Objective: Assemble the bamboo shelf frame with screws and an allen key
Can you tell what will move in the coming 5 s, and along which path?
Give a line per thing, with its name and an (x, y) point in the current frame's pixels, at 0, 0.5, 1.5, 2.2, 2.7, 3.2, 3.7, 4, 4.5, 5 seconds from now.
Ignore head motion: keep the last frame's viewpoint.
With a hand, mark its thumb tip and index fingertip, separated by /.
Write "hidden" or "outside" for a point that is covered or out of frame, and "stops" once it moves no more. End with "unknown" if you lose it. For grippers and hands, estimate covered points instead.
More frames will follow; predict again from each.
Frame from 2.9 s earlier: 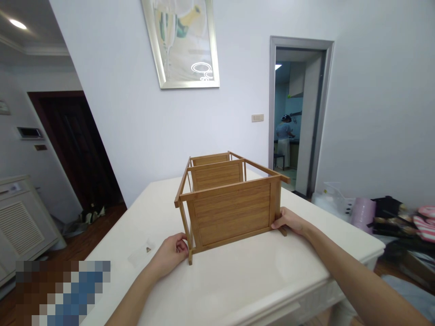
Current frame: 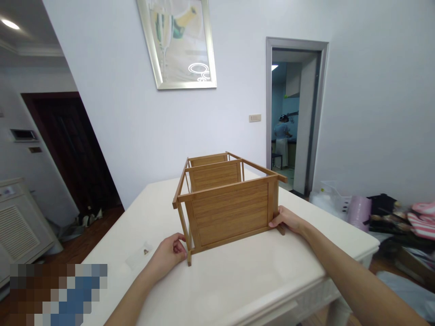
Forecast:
small metal screw: hidden hidden (186, 249) (190, 250) (195, 249) (193, 252) (193, 254) stops
left hand: (184, 255)/(187, 244) (187, 253)/(192, 244) (185, 253)/(190, 243) (189, 254)/(195, 244) (192, 257)/(198, 244) (190, 256)/(193, 256) stops
right hand: (272, 226)/(267, 220) (274, 226)/(268, 221) (264, 220)/(264, 216) (220, 250)/(212, 249) (215, 252)/(204, 247) (214, 250)/(203, 247) (213, 255)/(203, 250) stops

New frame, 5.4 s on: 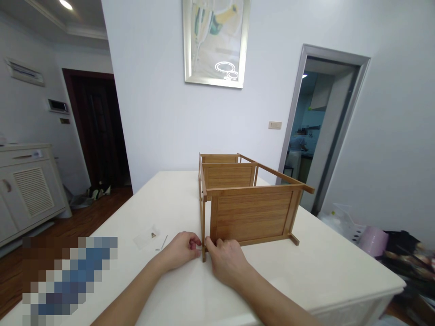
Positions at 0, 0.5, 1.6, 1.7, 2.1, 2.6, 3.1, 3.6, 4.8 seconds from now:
small metal screw: (201, 250) (201, 250) (201, 249) (201, 249) (201, 247) hidden hidden hidden (195, 241)
left hand: (196, 250)/(199, 249) (197, 249)/(197, 252) (194, 251)/(199, 250) (195, 250)/(200, 250) (197, 245)/(200, 251) (195, 244)/(199, 247) (194, 237)/(195, 244) (191, 238)/(192, 245) (191, 241)/(194, 238)
right hand: (218, 255)/(209, 244) (217, 252)/(210, 246) (218, 253)/(210, 246) (218, 252)/(210, 246) (217, 251)/(210, 245) (213, 246)/(209, 243) (209, 242)/(205, 238) stops

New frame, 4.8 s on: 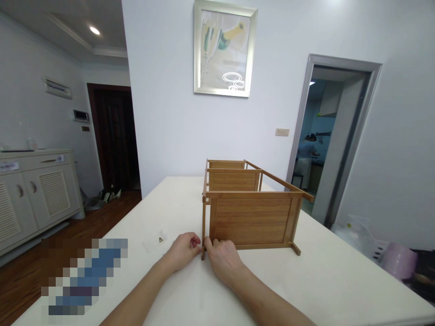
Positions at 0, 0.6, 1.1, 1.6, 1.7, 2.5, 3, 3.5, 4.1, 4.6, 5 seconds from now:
left hand: (197, 248)/(200, 245) (196, 250)/(201, 250) stops

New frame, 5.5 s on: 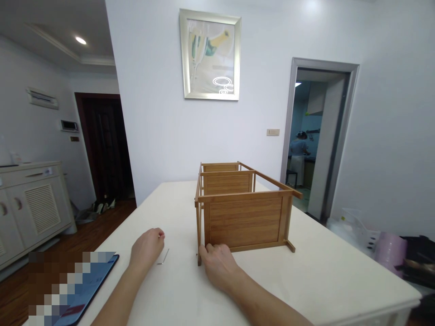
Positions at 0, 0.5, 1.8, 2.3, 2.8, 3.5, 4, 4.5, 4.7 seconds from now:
bamboo shelf frame: (241, 210) (242, 211) (240, 208) (233, 213) (219, 210) (205, 208) (204, 212) stops
small metal screw: hidden hidden (221, 236) (247, 244) (269, 252) (265, 247) stops
left hand: (162, 235)/(164, 238) (153, 246)/(155, 248) (224, 238)/(218, 237) (224, 200)/(217, 201) (208, 208)/(204, 197) (253, 246)/(251, 249) stops
right hand: (209, 257)/(204, 255) (209, 258)/(205, 256) (229, 243)/(227, 245) (293, 250)/(289, 257) (276, 256)/(271, 258) (269, 235)/(265, 235) (264, 243)/(262, 242) (263, 246)/(263, 244) (261, 243)/(263, 241)

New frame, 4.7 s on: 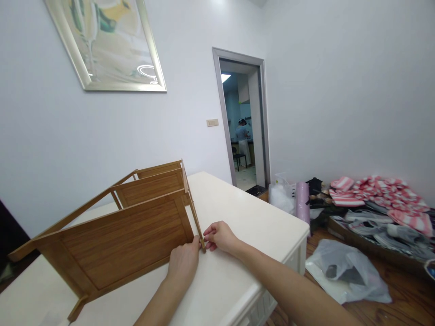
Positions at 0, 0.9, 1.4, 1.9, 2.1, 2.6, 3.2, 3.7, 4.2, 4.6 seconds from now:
bamboo shelf frame: (129, 234) (125, 230) (125, 231) (126, 232) (126, 231) (124, 232) (124, 234) (134, 223) stops
left hand: (198, 244)/(196, 246) (196, 238)/(195, 239) (195, 238)/(196, 239) (195, 237)/(196, 238) (195, 237)/(197, 239) (195, 239)/(196, 242) (200, 246)/(201, 251) (194, 236)/(194, 236) (196, 236)/(194, 237) (197, 238)/(196, 237)
right hand: (203, 238)/(205, 235) (200, 229)/(202, 232) (201, 233)/(203, 232) stops

